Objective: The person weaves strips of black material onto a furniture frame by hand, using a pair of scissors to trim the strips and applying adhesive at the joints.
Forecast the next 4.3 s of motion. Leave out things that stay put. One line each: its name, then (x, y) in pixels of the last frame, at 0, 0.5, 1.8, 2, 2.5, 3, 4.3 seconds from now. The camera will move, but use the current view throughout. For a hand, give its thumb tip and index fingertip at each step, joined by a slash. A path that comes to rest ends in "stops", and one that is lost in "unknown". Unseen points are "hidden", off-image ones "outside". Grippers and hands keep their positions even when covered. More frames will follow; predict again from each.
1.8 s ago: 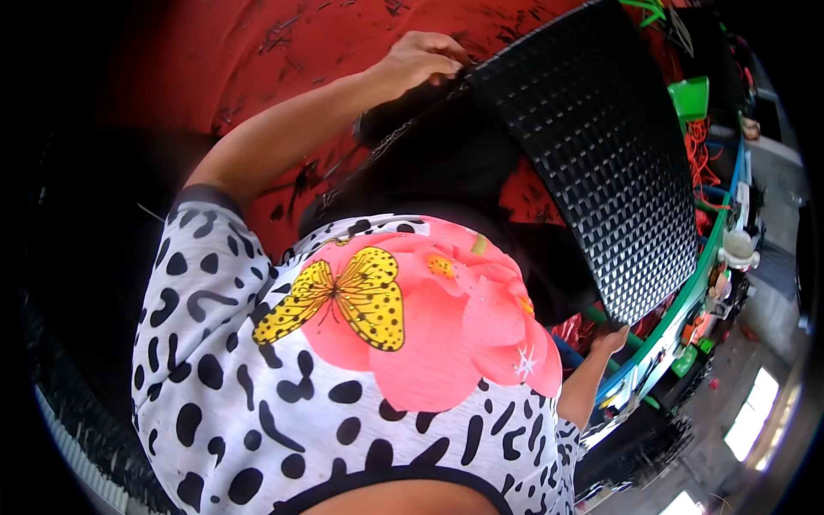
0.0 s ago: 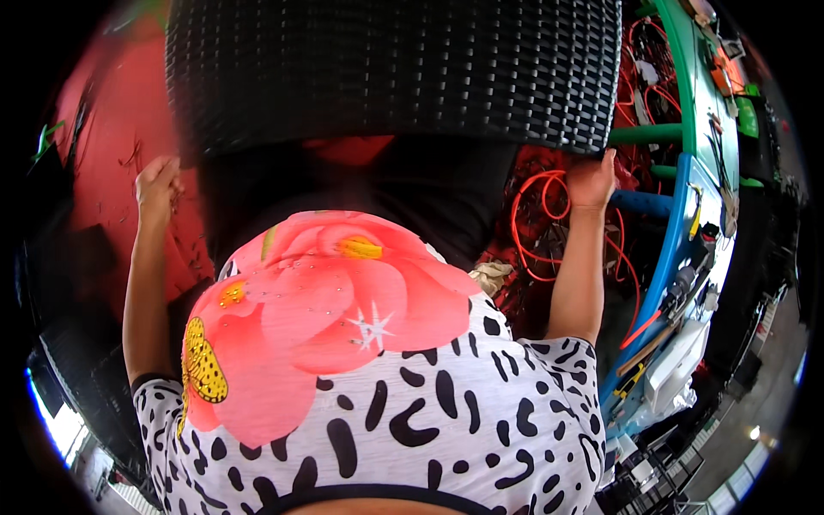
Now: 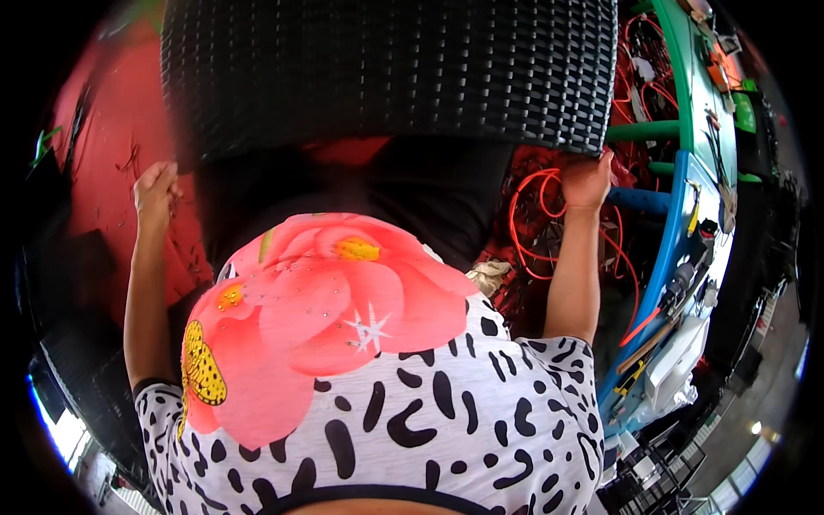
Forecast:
black woven furniture frame: (393, 71) (398, 56) (358, 42) (375, 36) (393, 38) (392, 30) (395, 38)
black plastic weaving strip: hidden hidden (270, 145) (274, 142) (311, 120) (256, 128) (344, 81)
left hand: (171, 162)/(175, 171) (198, 159)/(202, 163) (204, 145)/(215, 147) (205, 115)/(214, 119) (204, 103)/(217, 103) (208, 91)/(216, 97) (194, 93)/(203, 93)
right hand: (607, 152)/(589, 130) (539, 155)/(534, 147) (286, 145)/(267, 129) (288, 146)/(261, 125) (322, 110)/(311, 65) (321, 116)/(311, 104) (402, 20)/outside

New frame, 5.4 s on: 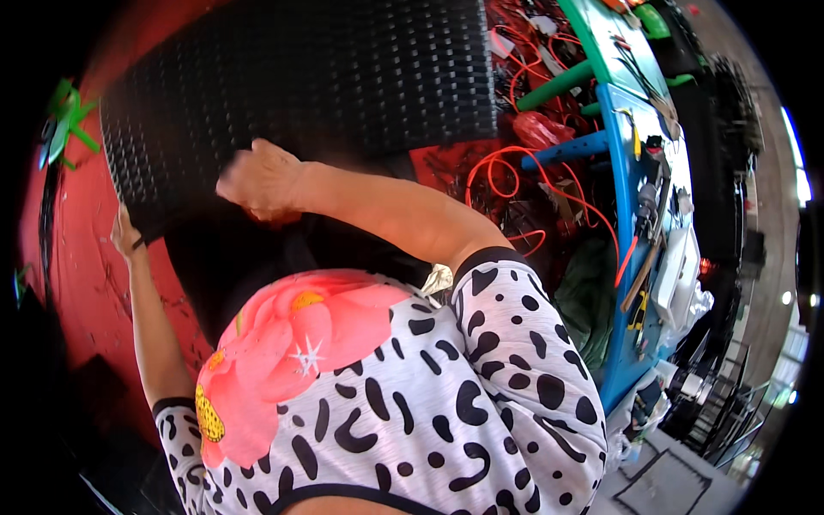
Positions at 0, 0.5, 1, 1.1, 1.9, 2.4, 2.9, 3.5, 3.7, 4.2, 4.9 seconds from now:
black woven furniture frame: (296, 90) (301, 95) (293, 99) (289, 100) (293, 95) (290, 93) (295, 103) (296, 112) (300, 107) (300, 111) (298, 116)
black plastic weaving strip: (187, 219) (233, 192) (267, 159) (274, 136) (198, 199) (199, 193) (287, 177) (233, 195) (287, 178) (306, 197) (235, 187)
left hand: (123, 210)/(122, 201) (126, 202)/(125, 195) (121, 189)/(125, 191) (121, 190)/(127, 192) (125, 198)/(130, 197) (124, 192)/(130, 196) (126, 196)/(132, 198) stops
right hand: (247, 194)/(239, 183) (251, 195)/(230, 161) (301, 103)/(276, 77) (292, 88)/(280, 52) (283, 169)/(259, 151) (285, 164)/(267, 152) (301, 166)/(270, 149) (304, 198)/(275, 170) (328, 192)/(311, 148) (353, 251)/(340, 224) (339, 160)/(320, 142)

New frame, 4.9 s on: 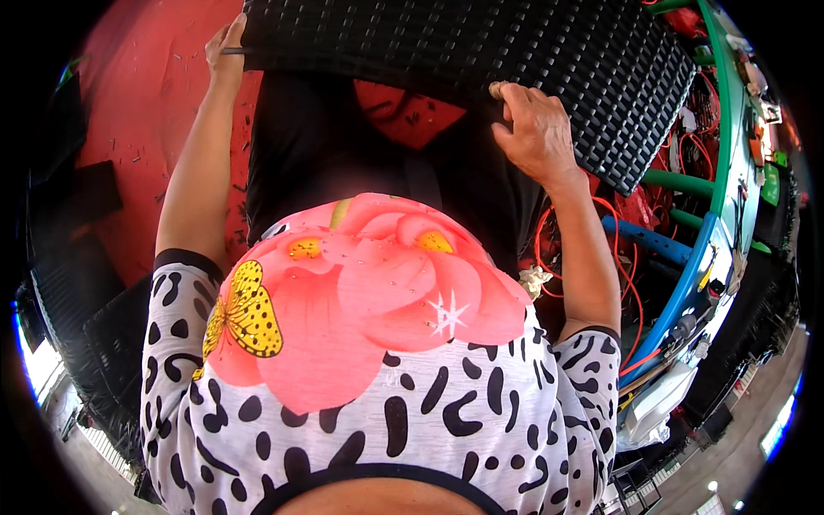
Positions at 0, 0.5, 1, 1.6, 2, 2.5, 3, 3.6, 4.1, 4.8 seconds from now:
black plastic weaving strip: (386, 68) (388, 69) (478, 106) (445, 92) (494, 116) (497, 130) (528, 150) (470, 103) (528, 135) (532, 159)
left hand: (241, 13)/(244, 15) (243, 12)/(244, 15) (237, 16)/(241, 17) (238, 15)/(240, 16) (243, 14)/(244, 17) (242, 16)/(242, 17) (233, 16)/(236, 18) (234, 17)/(236, 18) (237, 18)/(236, 19) (226, 11)/(223, 13)
right hand: (505, 117)/(501, 89) (501, 109)/(491, 90) (512, 133)/(507, 119) (505, 123)/(504, 73) (516, 137)/(516, 116) (523, 196)/(532, 186) (558, 250)/(550, 211) (540, 140)/(532, 113) (541, 145)/(547, 119) (537, 192)/(530, 177)

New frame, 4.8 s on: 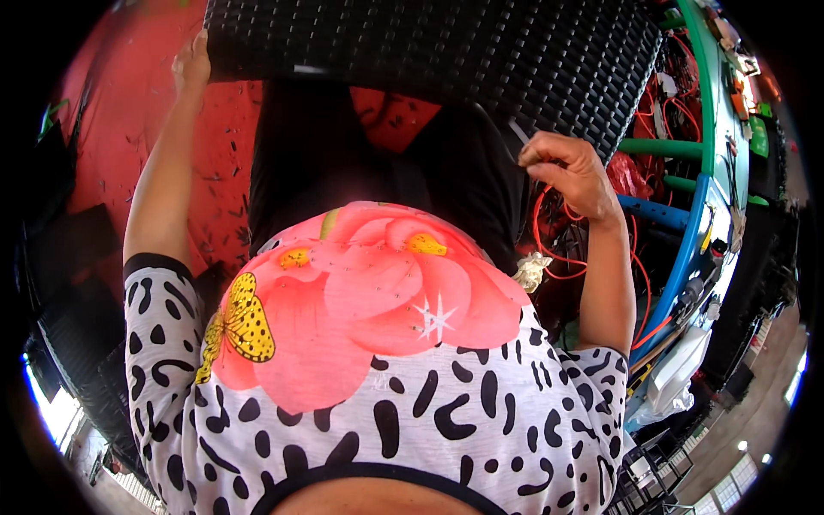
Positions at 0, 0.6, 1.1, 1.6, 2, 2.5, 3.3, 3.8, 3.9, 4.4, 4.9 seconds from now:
black woven furniture frame: (435, 46) (446, 44) (446, 44) (446, 44) (440, 45) (431, 31) (473, 33) (473, 33) (473, 33) (473, 33) (441, 27)
black plastic weaving strip: (515, 130) (486, 138) (502, 129) (472, 96) (522, 116) (463, 88) (507, 96) (493, 189) (443, 136) (456, 94) (473, 83)
left hand: (202, 28)/(199, 31) (459, 133)/(477, 121) (504, 165)/(493, 135) (394, 68)/(425, 14) (355, 51)/(413, 29) (365, 67)/(401, 33) (486, 102)/(516, 71) (436, 139)/(419, 117) (425, 151)/(418, 116) (351, 72)/(364, 43) (419, 82)/(441, 60)
right hand: (525, 162)/(516, 148) (501, 153)/(505, 144) (522, 120)/(525, 102) (525, 114)/(525, 103) (532, 117)/(532, 103) (470, 104)/(480, 88) (459, 119)/(461, 113) (471, 180)/(470, 153) (493, 156)/(498, 138) (509, 119)/(511, 105) (515, 111)/(507, 75)

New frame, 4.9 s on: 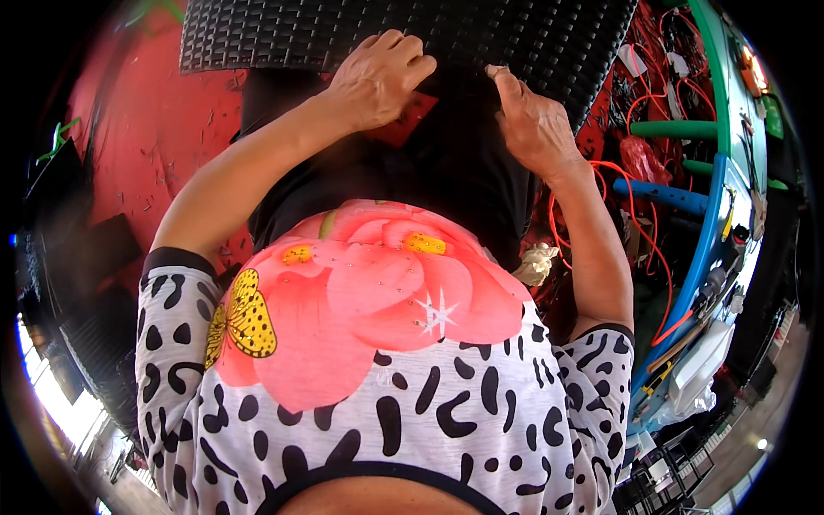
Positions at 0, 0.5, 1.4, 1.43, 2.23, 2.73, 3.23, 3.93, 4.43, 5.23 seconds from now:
black plastic weaving strip: (461, 80) (472, 98) (528, 129) (523, 133) (575, 218) (522, 297) (327, 113) (553, 140) (562, 154) (546, 154)
left hand: (407, 84)/(425, 60) (408, 83)/(427, 58) (526, 139)/(508, 138) (519, 148)/(507, 144) (535, 236)/(570, 186) (430, 225)/(445, 202) (278, 148)/(297, 107) (507, 144)/(537, 130) (560, 159)/(550, 145) (563, 197)/(558, 178)
right hand: (508, 104)/(495, 67) (520, 126)/(519, 90) (491, 137)/(495, 129) (494, 136)/(494, 126) (480, 176)/(491, 153) (478, 221)/(482, 183) (536, 137)/(544, 116) (570, 152)/(587, 128) (512, 148)/(519, 145) (471, 178)/(492, 151)

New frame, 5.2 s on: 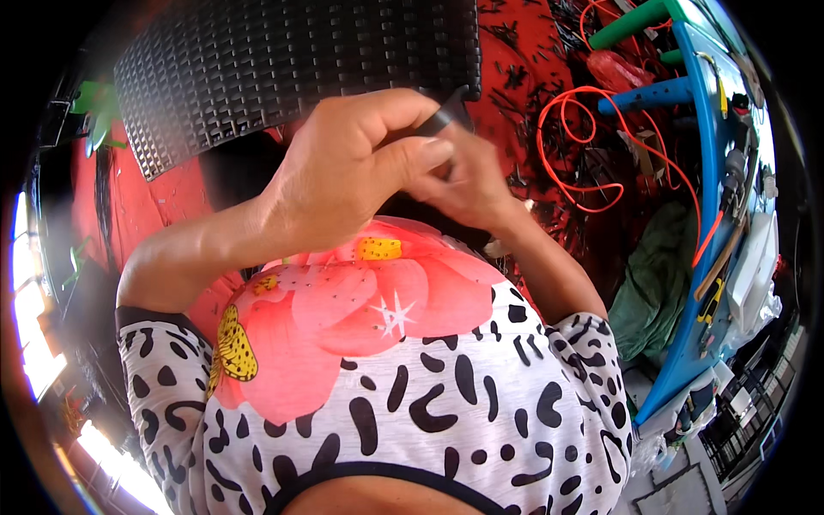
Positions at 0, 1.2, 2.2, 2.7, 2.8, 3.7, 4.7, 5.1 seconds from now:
black woven furniture frame: (296, 58) (327, 23) (315, 47) stops
black plastic weaving strip: (444, 116) (399, 105) (468, 95) (454, 96) (452, 95) (476, 95) (458, 97) (448, 95)
left hand: (447, 155)/(447, 136) (332, 52)/(340, 52) (452, 87)/(450, 86) (420, 87)/(414, 87) (417, 88)/(411, 87) (448, 88)/(439, 84) (410, 90)/(402, 86) (409, 94)/(403, 85)
right hand: (399, 172)/(408, 137) (345, 192)/(346, 167) (464, 102)/(466, 83) (475, 101)/(478, 82) (477, 101)/(478, 84) (477, 102)/(477, 83) (477, 103)/(480, 88) (474, 96)/(480, 80)

